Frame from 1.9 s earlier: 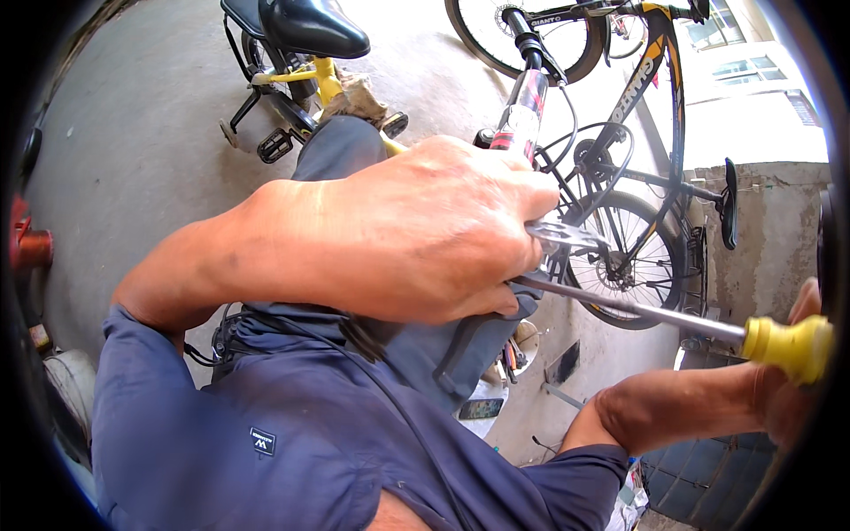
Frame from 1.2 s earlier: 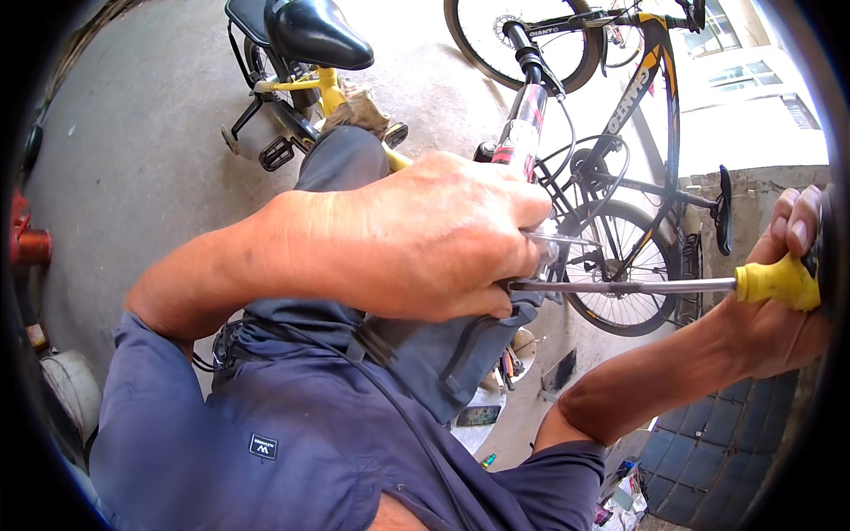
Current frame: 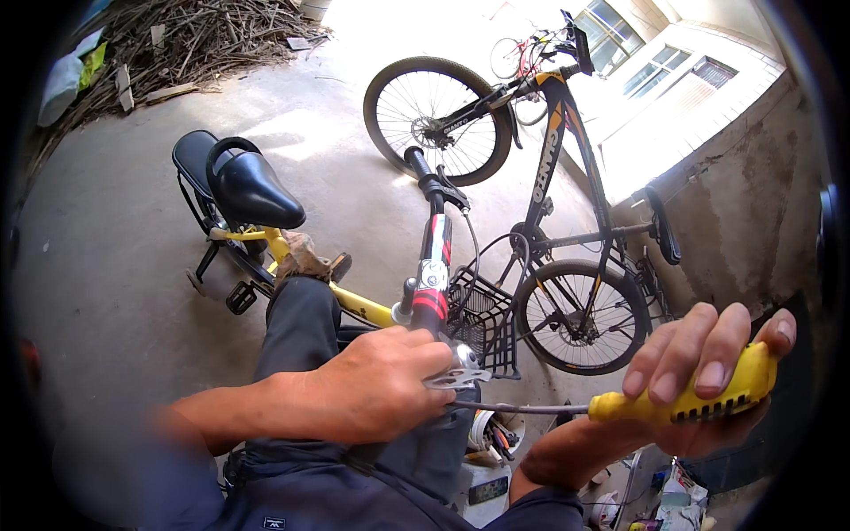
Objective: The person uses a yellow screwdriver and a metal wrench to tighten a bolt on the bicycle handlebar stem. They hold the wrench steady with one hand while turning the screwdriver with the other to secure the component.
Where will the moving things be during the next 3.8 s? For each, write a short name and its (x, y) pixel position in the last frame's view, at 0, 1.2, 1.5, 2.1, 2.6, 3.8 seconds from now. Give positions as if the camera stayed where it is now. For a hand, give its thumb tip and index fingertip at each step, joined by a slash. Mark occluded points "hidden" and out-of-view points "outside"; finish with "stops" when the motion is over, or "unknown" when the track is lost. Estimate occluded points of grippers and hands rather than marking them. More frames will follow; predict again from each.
yellow-handled screwdriver: (614, 406) (608, 364) (609, 395) (613, 401) (614, 372) (634, 357)
flat metal multi-wrench: (454, 378) (474, 362) (475, 363) (473, 365) (476, 364) (481, 363)
left hand: (439, 412)/(437, 396) (454, 404)/(453, 387) (454, 404)/(454, 388) (457, 409)/(448, 393) (455, 405)/(456, 390) (457, 407)/(456, 392)
right hand: (762, 401)/(770, 321) (765, 325)/(723, 213) (757, 378)/(738, 283) (743, 402)/(768, 272) (760, 379)/(733, 224) (785, 312)/(742, 241)

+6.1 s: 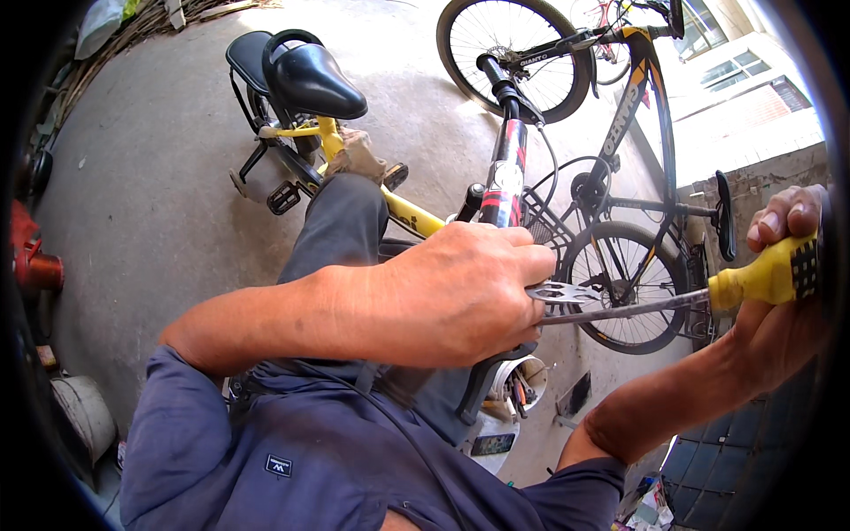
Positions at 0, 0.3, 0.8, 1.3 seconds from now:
yellow-handled screwdriver: (720, 291) (725, 314) stops

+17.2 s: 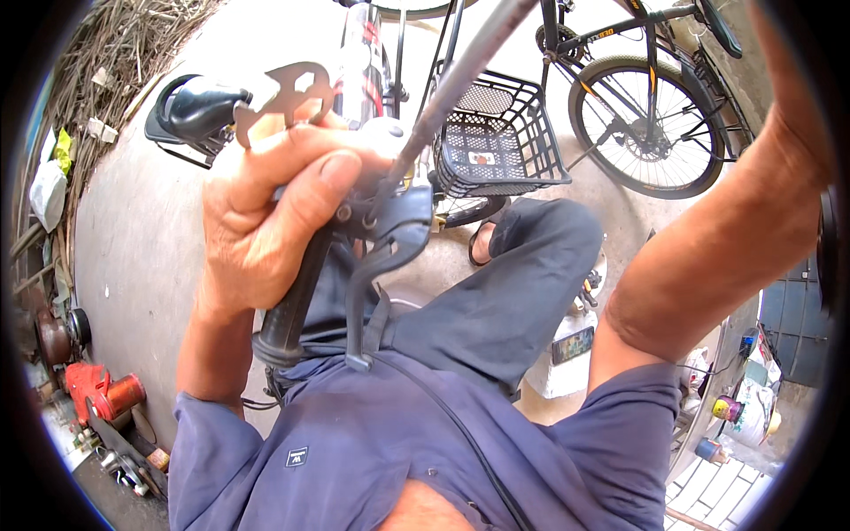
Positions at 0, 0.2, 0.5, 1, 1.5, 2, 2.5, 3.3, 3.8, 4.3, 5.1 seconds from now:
yellow-handled screwdriver: hidden (641, 26) (713, 119) (693, 83) (717, 41) (632, 89) (579, 143) (548, 98) (488, 38) (422, 67) (421, 64)
flat metal multi-wrench: (286, 104) (296, 105) (307, 131) (317, 133) (270, 88) (262, 85) (272, 69) (355, 127) hidden hidden (372, 96)
left hand: (344, 162)/(365, 162) (358, 164)/(377, 153) (364, 180)/(376, 164) (363, 186)/(381, 174) (306, 117)/(342, 131) (273, 106)/(304, 87) (277, 90)/(299, 67) (363, 86)/(372, 85) (378, 79)/(395, 88) (373, 55)/(396, 62) (360, 64)/(379, 68)

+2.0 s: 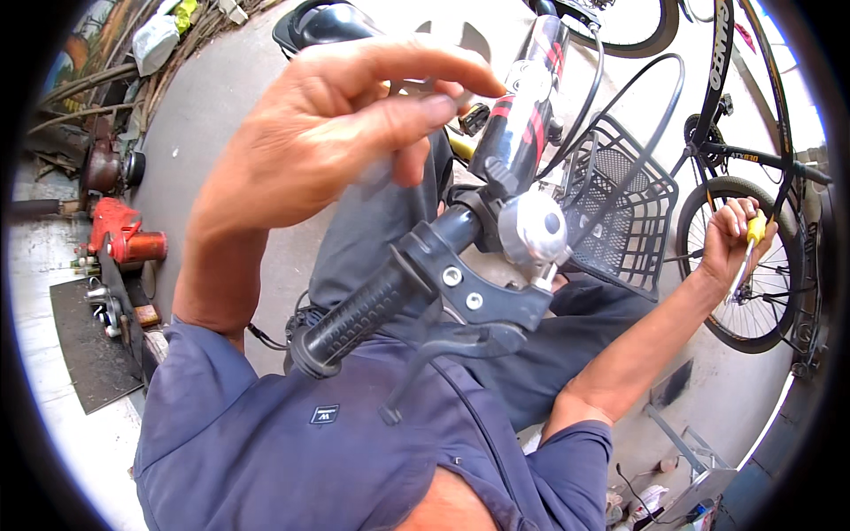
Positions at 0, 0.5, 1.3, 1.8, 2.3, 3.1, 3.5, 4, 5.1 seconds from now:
yellow-handled screwdriver: (752, 242) (683, 267) (678, 204) (653, 114) (585, 112) (585, 109) (544, 85) stops
flat metal multi-wrench: (438, 66) (442, 41) (494, 134) hidden hidden (523, 111) stops
left hand: (443, 101)/(483, 93) (439, 65)/(471, 54) (520, 99)/(528, 102) (536, 99)/(548, 115) (543, 74)/(561, 93) (524, 73)/(541, 87) stops
right hand: (774, 226)/(756, 205) (719, 212)/(709, 186) (726, 175)/(706, 171) (695, 132)/(687, 131) (621, 112)/(617, 110) (612, 41)/(577, 54) (609, 45)/(594, 56) (618, 45)/(586, 48) (616, 47)/(601, 60)

